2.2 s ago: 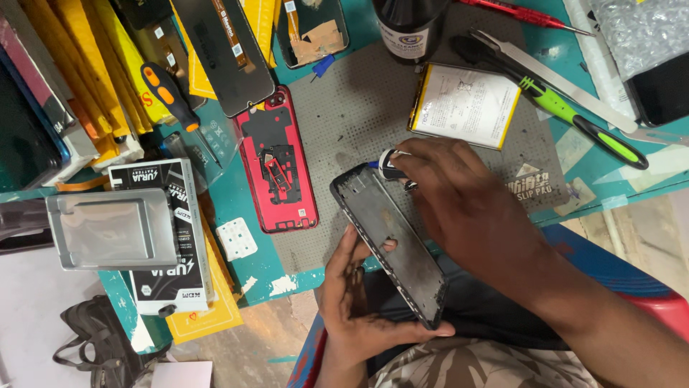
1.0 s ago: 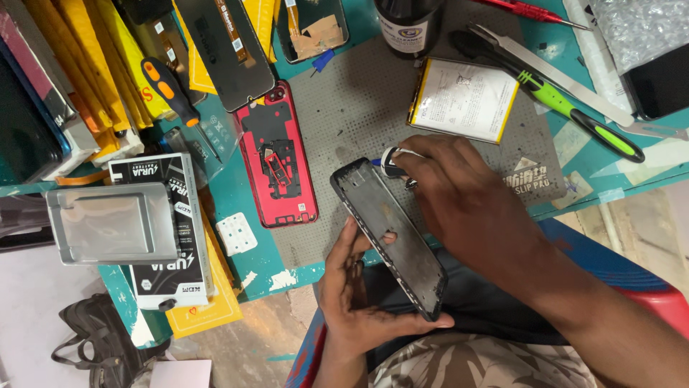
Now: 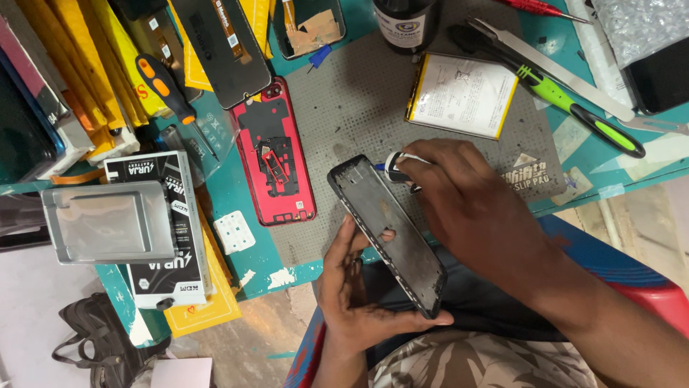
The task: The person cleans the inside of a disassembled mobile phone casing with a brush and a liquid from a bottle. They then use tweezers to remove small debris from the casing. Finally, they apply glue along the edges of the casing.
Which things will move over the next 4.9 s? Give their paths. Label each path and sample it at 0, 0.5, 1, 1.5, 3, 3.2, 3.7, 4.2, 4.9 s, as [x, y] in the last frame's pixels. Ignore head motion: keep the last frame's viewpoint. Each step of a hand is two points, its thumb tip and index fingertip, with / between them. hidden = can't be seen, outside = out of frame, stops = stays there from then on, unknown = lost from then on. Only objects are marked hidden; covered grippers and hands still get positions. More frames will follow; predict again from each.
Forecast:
glue tube with blue nozzle: [398, 168] [400, 169] [400, 171] [403, 175] [413, 187] [414, 189] [417, 195] [423, 204] [429, 212]
right hand: [427, 197]/[408, 162] [426, 195]/[408, 163] [425, 199]/[410, 167] [428, 203]/[412, 169] [437, 214]/[421, 185] [440, 214]/[421, 185] [446, 221]/[425, 191] [453, 231]/[432, 198] [461, 241]/[438, 207]

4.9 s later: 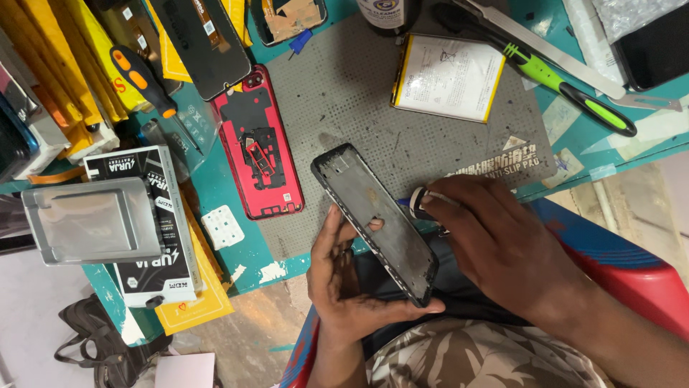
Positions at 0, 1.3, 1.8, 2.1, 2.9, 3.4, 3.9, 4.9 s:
black and gray phone casing frame: [375, 224] [350, 176] stops
glue tube with blue nozzle: [422, 205] [401, 158] [400, 159] [398, 159] [398, 162] [402, 166] [419, 178] [423, 184]
left hand: [440, 313]/[333, 209] [424, 259]/[302, 164] [425, 258]/[303, 166] [424, 259]/[305, 167] [422, 257]/[303, 164] stops
right hand: [456, 233]/[431, 199] [437, 196]/[414, 150] [437, 193]/[410, 148] [434, 191]/[407, 151] [430, 188]/[409, 155] [435, 193]/[411, 157] [449, 198]/[432, 165] [455, 215]/[435, 179]

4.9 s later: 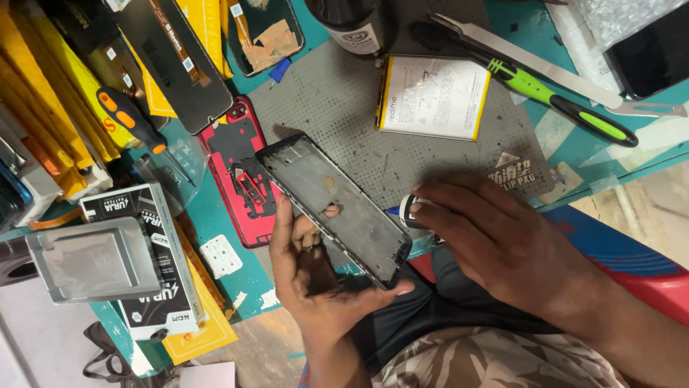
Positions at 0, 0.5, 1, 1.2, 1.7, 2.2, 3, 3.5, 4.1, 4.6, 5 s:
black and gray phone casing frame: [335, 210] [334, 211] [335, 211] [335, 211] [334, 211] [334, 212] [333, 211] [369, 223] [359, 276] [334, 291] [331, 286]
glue tube with blue nozzle: [411, 212] [410, 214] [412, 216] [414, 219] [422, 226] [429, 233] [504, 211] [444, 165] [409, 193] [432, 185] [391, 189]
left hand: [411, 290]/[283, 200] [410, 292]/[283, 202] [411, 292]/[284, 202] [412, 292]/[284, 202] [412, 291]/[283, 202] [411, 293]/[284, 203] [403, 299]/[265, 215] [453, 326]/[320, 252] [369, 356]/[353, 219] [405, 288]/[312, 236] [407, 300]/[322, 234]
right hand: [447, 242]/[422, 209] [445, 242]/[419, 209] [446, 245]/[421, 212] [448, 247]/[424, 217] [459, 256]/[433, 224] [468, 261]/[442, 231] [499, 226]/[493, 188] [460, 178]/[440, 154] [431, 196]/[415, 167] [457, 202]/[441, 168] [435, 215]/[404, 183]

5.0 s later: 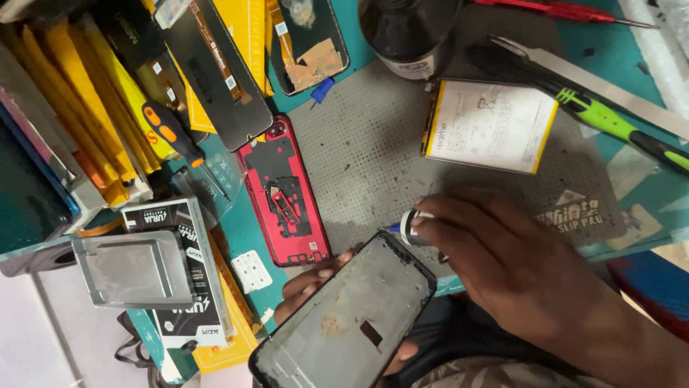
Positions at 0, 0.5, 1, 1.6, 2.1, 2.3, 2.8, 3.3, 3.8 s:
glue tube with blue nozzle: [416, 228] [408, 242] [407, 244] [413, 247] [418, 249] [421, 251] [424, 254] [442, 246] [536, 244]
left hand: [421, 343]/[340, 265] [430, 359]/[308, 297] [432, 355]/[316, 296] [434, 354]/[315, 295] [434, 356]/[336, 278] [431, 355]/[326, 284] [429, 357]/[338, 276] [423, 349]/[326, 269] [410, 318]/[336, 252]
right hand: [460, 260]/[431, 225] [448, 273]/[424, 237] [445, 276]/[421, 241] [452, 283]/[427, 248] [458, 288]/[429, 248] [462, 289]/[431, 249] [459, 294]/[434, 254] [492, 284]/[467, 245] [524, 263]/[541, 221]

